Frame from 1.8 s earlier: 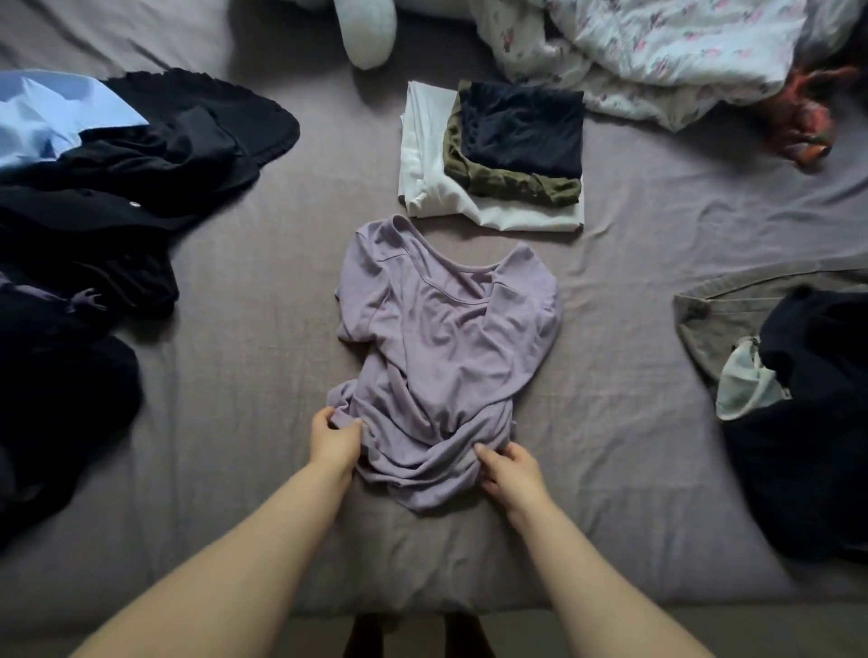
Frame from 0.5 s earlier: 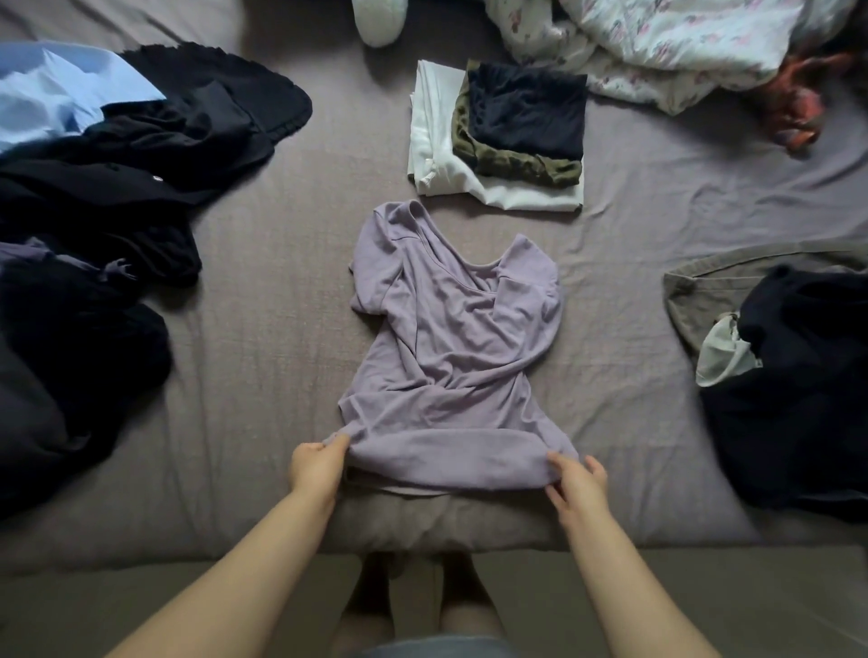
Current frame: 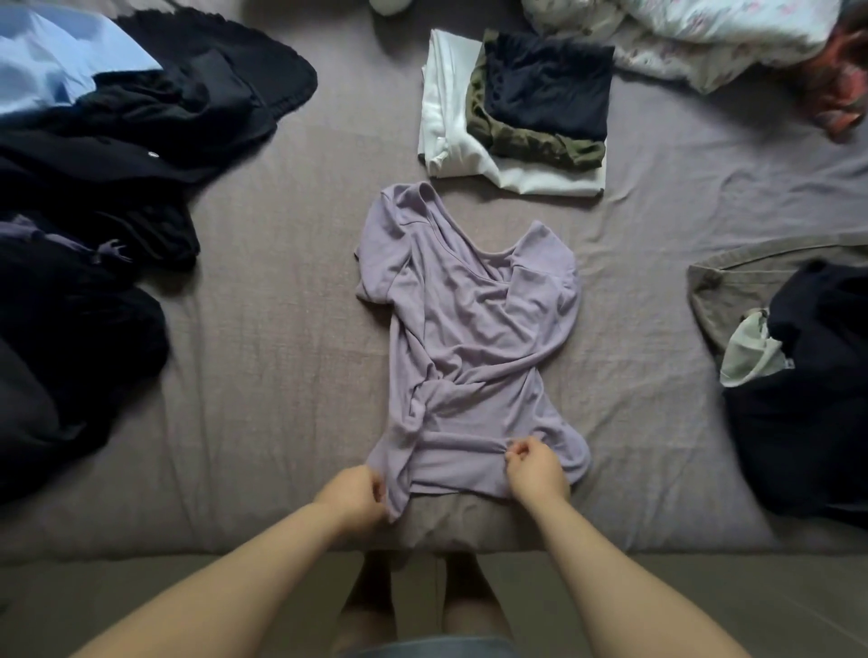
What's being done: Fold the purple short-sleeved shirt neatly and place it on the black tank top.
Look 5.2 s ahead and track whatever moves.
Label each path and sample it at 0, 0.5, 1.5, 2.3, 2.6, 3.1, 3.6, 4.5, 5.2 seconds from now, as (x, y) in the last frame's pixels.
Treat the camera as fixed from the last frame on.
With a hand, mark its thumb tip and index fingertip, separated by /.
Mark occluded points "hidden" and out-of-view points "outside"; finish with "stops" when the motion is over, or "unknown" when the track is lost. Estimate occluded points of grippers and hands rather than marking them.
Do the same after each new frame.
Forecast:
purple short-sleeved shirt: (471, 353) (472, 353) (474, 338) (541, 318) (651, 202) outside (581, 200) (471, 342) (461, 338)
left hand: (388, 503)/(377, 506) (385, 277)/(386, 285) (381, 166)/(381, 171) outside outside unknown
right hand: (512, 453)/(509, 457) (566, 338)/(564, 335) (597, 231)/(598, 231) outside outside unknown

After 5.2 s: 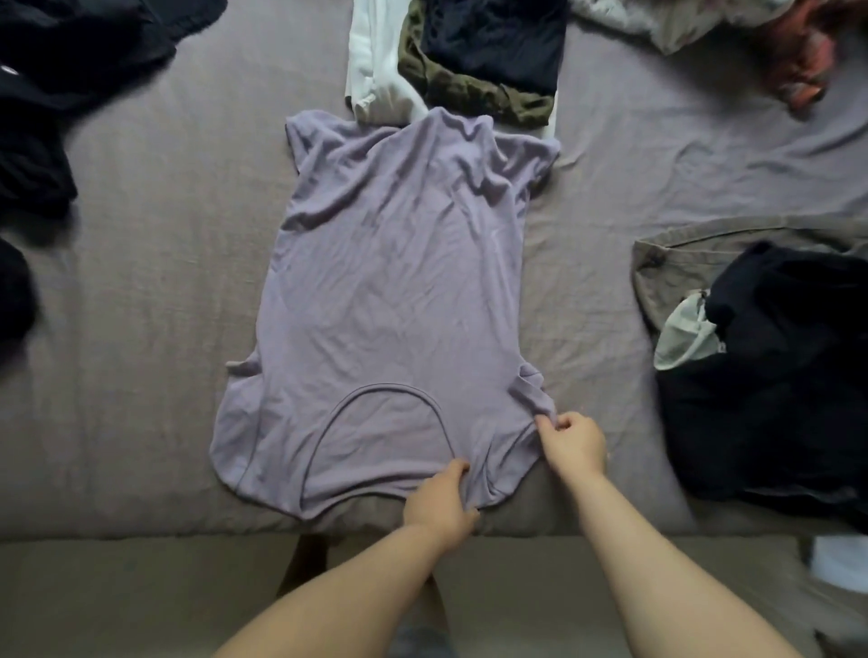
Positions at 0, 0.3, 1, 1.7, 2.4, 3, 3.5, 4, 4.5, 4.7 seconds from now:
purple short-sleeved shirt: (393, 309) (399, 309) (400, 309) (396, 304) (302, 298) outside hidden (408, 215) (422, 231) (419, 233)
left hand: (476, 504)/(466, 464) (470, 495)/(462, 463) (478, 499)/(473, 501) (250, 441)/(241, 433) (330, 403)/(324, 391) outside unknown
right hand: (542, 421)/(550, 436) (598, 456)/(587, 456) (579, 433)/(594, 428) (233, 395)/(179, 387) (8, 268)/(69, 257) unknown

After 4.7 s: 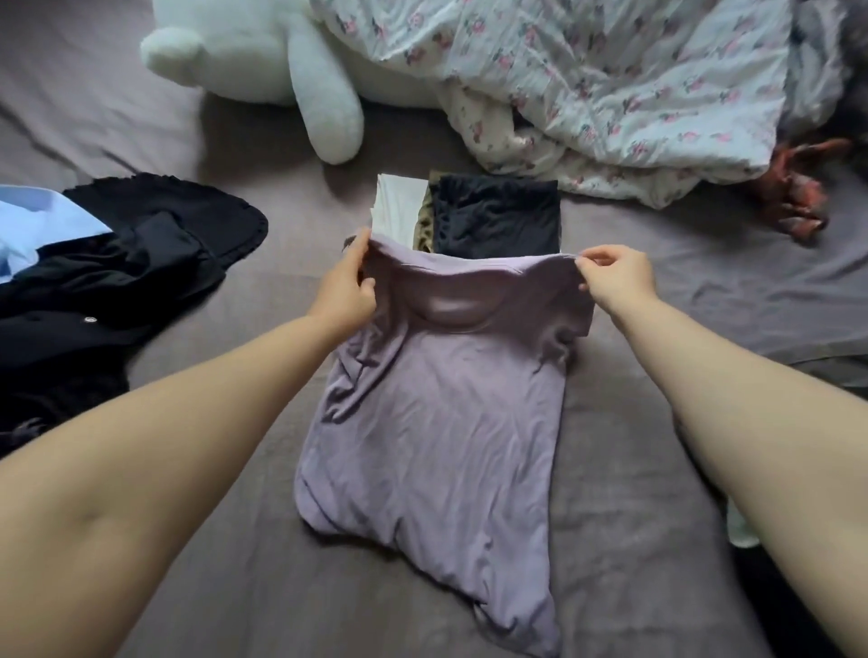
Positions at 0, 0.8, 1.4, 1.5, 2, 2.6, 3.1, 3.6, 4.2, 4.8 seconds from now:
purple short-sleeved shirt: (448, 421) (447, 403) (382, 399) (377, 398) (399, 398) (402, 503) (394, 503) (396, 513) (400, 519) (383, 504)
left hand: (367, 280)/(366, 233) outside/(520, 619) (373, 526)/(355, 551) (368, 526)/(347, 549) (362, 509)/(359, 486) outside outside outside (335, 394)/(326, 398) (269, 323)/(263, 319)
right hand: (575, 260)/(575, 258) (569, 266)/(576, 281) (455, 227)/(451, 237) (440, 253)/(431, 264) (388, 498)/(399, 494) outside outside outside (440, 376)/(441, 383) (428, 320)/(422, 317)

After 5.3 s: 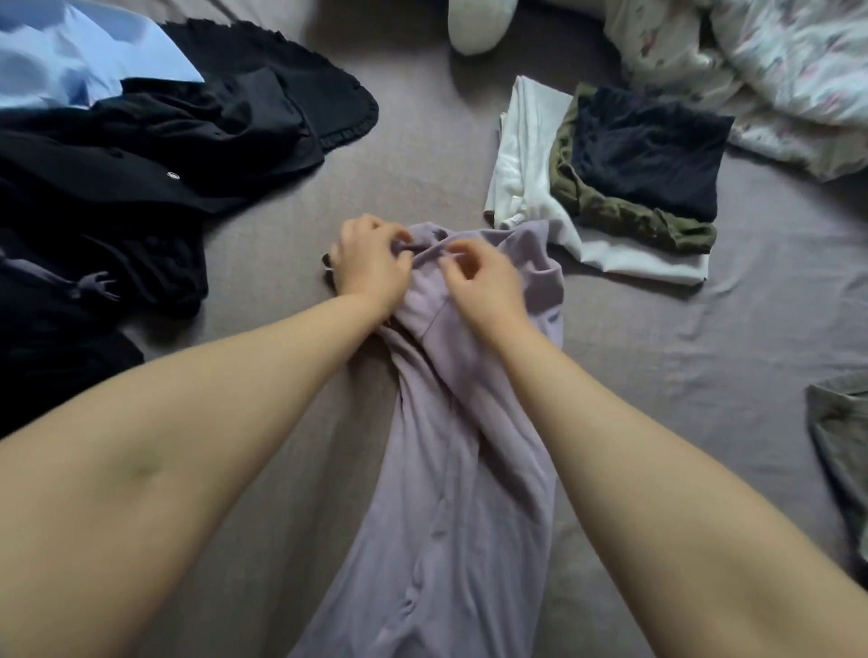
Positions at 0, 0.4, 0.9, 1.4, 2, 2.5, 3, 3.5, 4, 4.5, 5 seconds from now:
purple short-sleeved shirt: (468, 448) (472, 438) (472, 438) (473, 428) (466, 420) (464, 420) (470, 418) (465, 422) (465, 446) (441, 467) (440, 475)
left hand: (406, 249)/(405, 235) (457, 274)/(450, 267) (451, 333)/(495, 290) (403, 365)/(441, 342) (370, 273)/(396, 226) (373, 285)/(411, 234) (382, 239)/(388, 226) (377, 292)/(362, 283) (458, 495)/(443, 487) (355, 569)/(348, 592) outside
right hand: (445, 262)/(442, 253) (520, 270)/(553, 232) (522, 316)/(515, 299) (457, 271)/(455, 245) (499, 213)/(496, 185) (525, 328)/(556, 317) (532, 225)/(541, 236) (513, 270)/(519, 242) (437, 367)/(452, 372) (416, 395)/(407, 389) (385, 395)/(374, 360)

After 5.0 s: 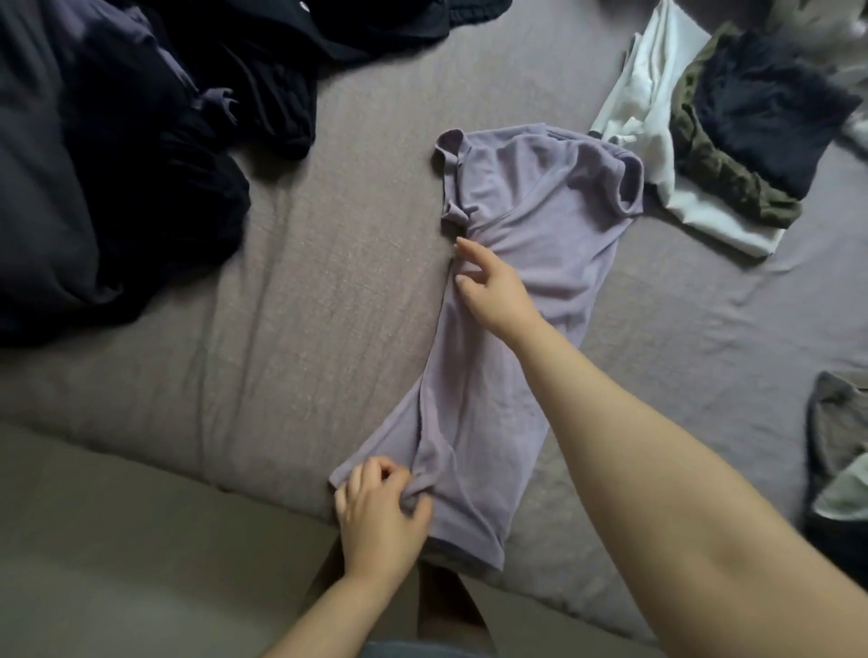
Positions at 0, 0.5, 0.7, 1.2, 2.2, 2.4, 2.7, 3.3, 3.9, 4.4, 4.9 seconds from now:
purple short-sleeved shirt: (495, 360) (501, 348) (494, 367) (489, 378) (499, 352) (495, 352) (501, 337) (491, 349) (515, 357) (498, 373) (507, 377)
left hand: (424, 508)/(412, 506) (384, 475)/(370, 474) (355, 509)/(348, 521) (406, 421)/(384, 417) (468, 172)/(436, 163) (468, 174)/(461, 169) (468, 126)/(451, 128) (455, 167)/(442, 166) (592, 253)/(583, 238) (483, 296)/(490, 256) (460, 339)/(470, 295)
right hand: (462, 280)/(456, 248) (475, 506)/(493, 517) (470, 553)/(475, 556) (505, 485)/(519, 492) (588, 181)/(599, 183) (539, 174)/(528, 166) (579, 140)/(578, 135) (618, 198)/(626, 190) (609, 169)/(558, 196) (589, 259)/(609, 229) (593, 246)/(591, 234)

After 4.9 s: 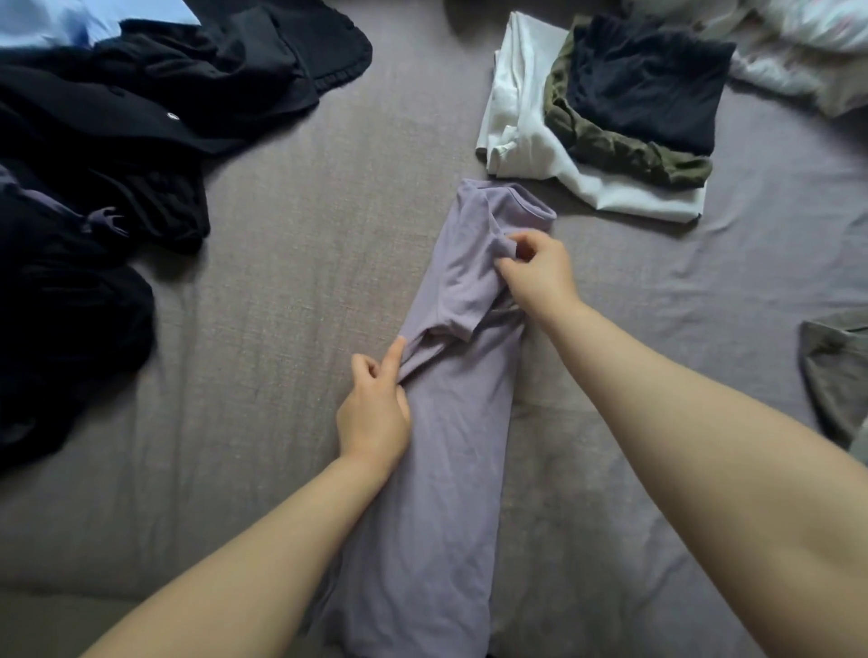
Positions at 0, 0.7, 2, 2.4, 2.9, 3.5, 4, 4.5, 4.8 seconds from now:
purple short-sleeved shirt: (450, 414) (438, 399) (440, 406) (435, 405) (446, 355) (452, 332) (452, 336) (473, 235) (474, 236)
left hand: (393, 386)/(395, 337) (401, 310)/(368, 259) (371, 600)/(339, 504) (346, 616)/(324, 631) (347, 364)/(357, 369) (377, 452)/(370, 459) (373, 432)/(365, 444) (415, 145)/(425, 159) (440, 215)/(388, 226)
right hand: (501, 258)/(497, 247) (425, 238)/(405, 203) (449, 648)/(468, 639) (462, 657)/(471, 655) (520, 404)/(511, 414) (490, 492)/(481, 508) (504, 450)/(506, 468) (566, 167)/(565, 180) (535, 207)/(537, 250)

